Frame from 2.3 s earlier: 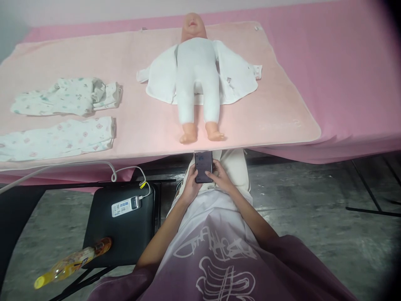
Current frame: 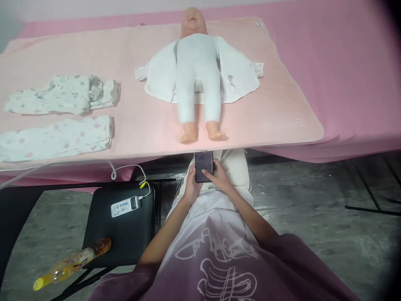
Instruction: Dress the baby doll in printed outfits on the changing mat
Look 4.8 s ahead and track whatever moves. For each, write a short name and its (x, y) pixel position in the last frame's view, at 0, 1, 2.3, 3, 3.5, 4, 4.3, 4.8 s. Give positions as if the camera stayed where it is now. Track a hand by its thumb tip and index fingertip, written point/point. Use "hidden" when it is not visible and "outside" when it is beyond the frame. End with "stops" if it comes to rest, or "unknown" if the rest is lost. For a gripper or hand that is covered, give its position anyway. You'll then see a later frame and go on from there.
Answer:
left hand: (196, 166)/(199, 162) (203, 169)/(200, 163) (204, 174)/(200, 162) (199, 169)/(200, 162) (199, 170)/(199, 163) (197, 166)/(199, 162) stops

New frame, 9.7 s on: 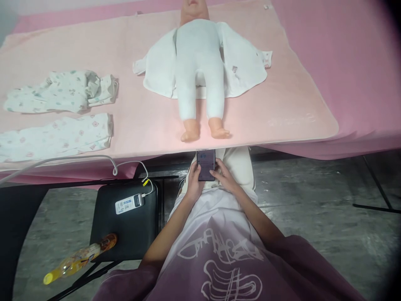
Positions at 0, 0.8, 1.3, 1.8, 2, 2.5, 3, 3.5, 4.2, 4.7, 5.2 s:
right hand: (210, 170)/(209, 161) (210, 168)/(210, 163) (212, 168)/(210, 162) (211, 170)/(210, 163) (212, 171)/(210, 162) (212, 169)/(210, 162) (212, 165)/(210, 164) stops

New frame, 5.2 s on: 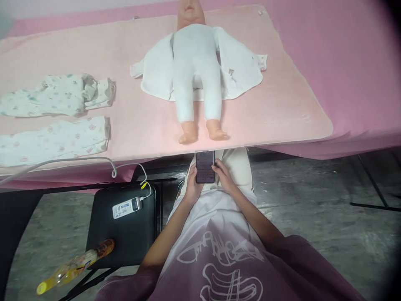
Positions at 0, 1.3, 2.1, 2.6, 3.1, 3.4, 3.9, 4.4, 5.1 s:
right hand: (212, 165)/(209, 166) (213, 162)/(210, 165) (214, 156)/(210, 159) stops

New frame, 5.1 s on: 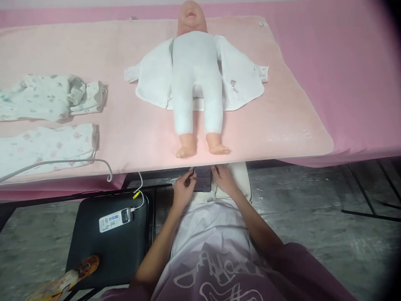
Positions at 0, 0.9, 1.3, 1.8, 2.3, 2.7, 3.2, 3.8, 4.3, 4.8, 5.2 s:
left hand: (195, 175)/(195, 170) (193, 173)/(195, 171) (194, 176)/(195, 171) (194, 181)/(196, 175) (190, 183)/(192, 179) (158, 134)/(180, 145) (181, 59)/(173, 53) (174, 56)/(169, 59) (175, 55)/(170, 58) (181, 69)/(165, 49) (178, 64)/(166, 50)
right hand: (213, 166)/(210, 169) (211, 169)/(213, 172) (212, 169)/(212, 172) (210, 169)/(215, 176) (217, 168)/(219, 175) (254, 159)/(250, 168) (218, 61)/(224, 64) (216, 76)/(218, 76) (218, 180)/(224, 180) (209, 160)/(209, 157) (211, 158)/(210, 153)

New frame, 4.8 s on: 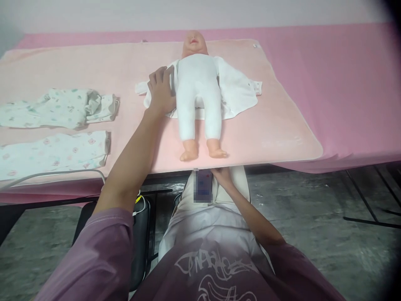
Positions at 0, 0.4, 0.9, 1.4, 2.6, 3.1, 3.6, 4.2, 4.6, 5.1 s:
left hand: (185, 84)/(172, 68) (183, 80)/(172, 69) (187, 86)/(172, 68) (189, 92)/(173, 68) (190, 95)/(173, 68) (189, 96)/(174, 67) (189, 94)/(174, 67) (191, 96)/(173, 68) (190, 96)/(173, 67) (181, 81)/(166, 75)
right hand: (209, 165)/(210, 162) (211, 163)/(210, 158) (212, 164)/(210, 160) (208, 165)/(210, 159) (208, 164)/(211, 160) (216, 174)/(217, 171) (213, 180)/(215, 168) (210, 180)/(211, 168) stops

